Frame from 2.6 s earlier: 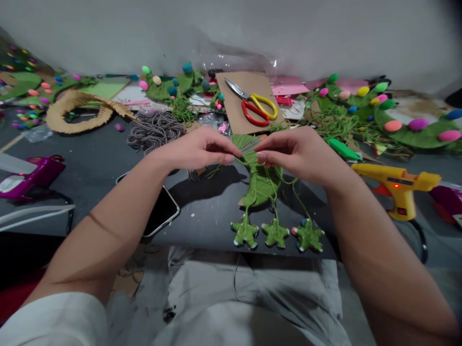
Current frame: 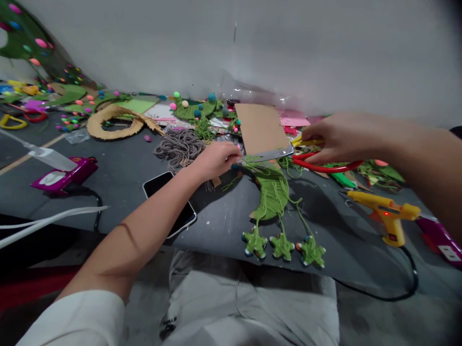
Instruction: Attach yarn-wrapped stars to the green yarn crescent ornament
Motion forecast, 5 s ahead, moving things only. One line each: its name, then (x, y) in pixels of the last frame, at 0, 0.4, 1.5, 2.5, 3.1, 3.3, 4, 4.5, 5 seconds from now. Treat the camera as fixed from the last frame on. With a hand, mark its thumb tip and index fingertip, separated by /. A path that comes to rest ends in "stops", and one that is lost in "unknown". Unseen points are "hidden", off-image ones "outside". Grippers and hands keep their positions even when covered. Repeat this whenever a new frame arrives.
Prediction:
scissors with red and yellow handles: (303, 155) (291, 151) (266, 125) stops
short green yarn strand: (245, 161) (245, 163) (248, 161) (250, 159) (253, 153) (257, 159) (257, 153) (256, 156) (256, 158)
left hand: (236, 156)/(239, 161) (238, 156)/(241, 162) (240, 168)/(247, 160) (254, 160)/(250, 163) (251, 160)/(258, 149) (257, 167)/(259, 157) (258, 148)/(245, 164) (260, 159)/(250, 163) (254, 158)/(249, 161)
right hand: (304, 159)/(308, 145) (296, 162)/(304, 147) (267, 132)/(273, 129) (250, 163)/(247, 162) (259, 155)/(261, 163) (259, 159)/(260, 167) (260, 156)/(259, 158) (260, 160)/(258, 162) (260, 165)/(257, 159)

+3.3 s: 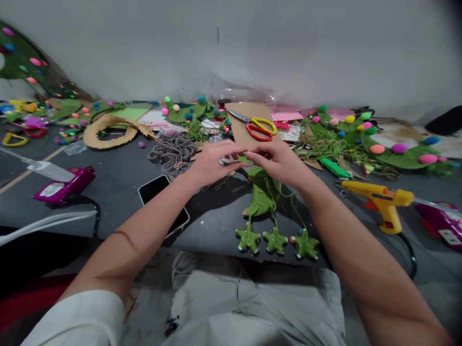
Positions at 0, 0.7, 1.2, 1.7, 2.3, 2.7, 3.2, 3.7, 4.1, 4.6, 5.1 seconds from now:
short green yarn strand: (245, 157) (243, 150) (244, 154) (244, 155) (247, 158) (252, 157) (253, 158) (253, 159) (252, 163) (242, 165) (248, 160)
left hand: (245, 164)/(248, 155) (244, 146)/(234, 162) (246, 157)/(239, 161) (242, 155)/(239, 159) (244, 160)/(238, 168) (246, 168)/(242, 173) (248, 175)/(245, 178) (248, 174)/(244, 177) (249, 171)/(243, 177) (247, 160)/(240, 168) (252, 168)/(249, 160)
right hand: (246, 156)/(249, 164) (246, 153)/(247, 156) (247, 158)/(247, 159) (249, 162)/(246, 157) (250, 160)/(256, 159) (258, 148)/(263, 149) (260, 143)/(263, 147) (259, 143)/(263, 147) (258, 145)/(262, 137) (242, 169)/(243, 172) (243, 162)/(250, 167)

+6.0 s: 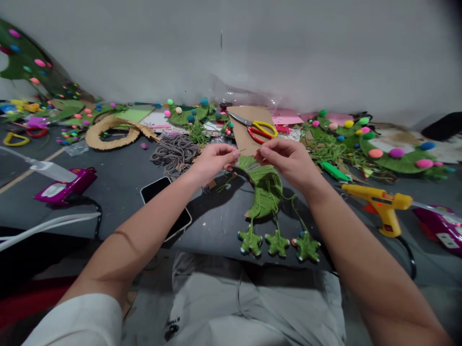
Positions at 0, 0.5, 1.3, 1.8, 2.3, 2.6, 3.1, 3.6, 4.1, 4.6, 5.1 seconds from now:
short green yarn strand: (248, 154) (248, 154) (252, 164) (249, 164) (248, 162) (246, 167) (249, 171) (247, 166) stops
left hand: (246, 154)/(239, 159) (251, 157)/(246, 158) (256, 165)/(251, 166) (252, 163)/(247, 169) (252, 163)/(245, 170) (253, 168)/(244, 174) (253, 170)/(246, 176) (249, 163)/(242, 170) (252, 166)/(245, 172) (249, 167)/(249, 169) (245, 168)/(245, 170)
right hand: (260, 152)/(259, 155) (248, 160)/(251, 164) (252, 168)/(254, 175) (250, 167)/(252, 176) (247, 166)/(249, 163) (246, 169)/(244, 164) (248, 171)/(249, 174) (249, 170)/(248, 173) (246, 173)/(255, 171) (247, 170)/(245, 163) (249, 171)/(250, 170)

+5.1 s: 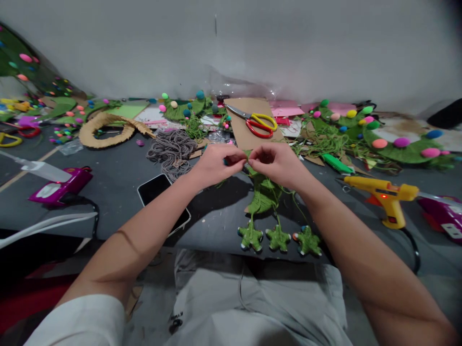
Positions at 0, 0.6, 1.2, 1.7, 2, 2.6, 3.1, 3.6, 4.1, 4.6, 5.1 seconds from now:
left hand: (244, 162)/(244, 164) (239, 157)/(242, 159) (243, 158)/(244, 160) (244, 157)/(247, 158) (246, 152)/(245, 153) (246, 152)/(243, 154) (246, 155)/(247, 148) (252, 152)/(248, 154) (252, 151)/(248, 154) (256, 158)/(250, 162) (254, 159)/(247, 166)
right hand: (248, 166)/(249, 165) (249, 158)/(251, 164) (249, 160)/(247, 154) (245, 159)/(249, 156) (243, 162)/(250, 157) (254, 157)/(245, 142) (252, 154)/(252, 154) (248, 153)/(251, 153) (247, 156)/(243, 158) (245, 162)/(250, 154) (246, 167)/(245, 150)

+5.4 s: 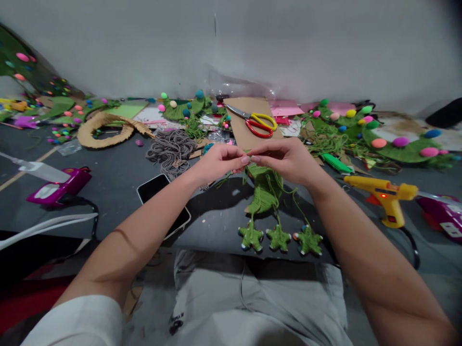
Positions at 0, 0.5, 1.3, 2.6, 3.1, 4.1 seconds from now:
left hand: (257, 162)/(247, 167) (257, 167)/(252, 166) (249, 167)/(246, 169) (249, 164)/(244, 168) (253, 164)/(252, 165) (254, 167)/(242, 175)
right hand: (250, 161)/(245, 158) (248, 164)/(254, 161) (249, 165)/(245, 161) (249, 162)/(252, 164) (254, 164)/(257, 164) (253, 174)/(245, 158)

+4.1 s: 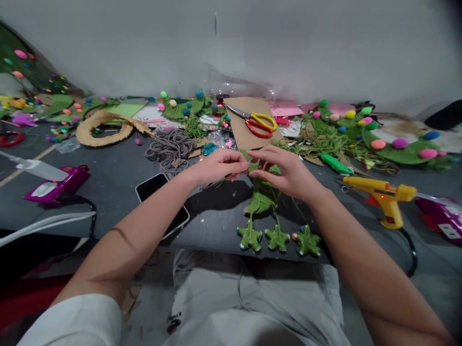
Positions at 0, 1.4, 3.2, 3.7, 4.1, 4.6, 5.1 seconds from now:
yellow hot glue gun: (382, 194) (382, 194) (405, 166) (255, 137) (252, 140) stops
short green yarn strand: (250, 167) (254, 163) (219, 150) (219, 151) (221, 154) stops
left hand: (253, 167)/(241, 175) (252, 167)/(250, 167) (216, 150)/(215, 152) stops
right hand: (252, 174)/(244, 158) (253, 164)/(256, 168) (375, 185)/(361, 198) (255, 151)/(255, 148) stops

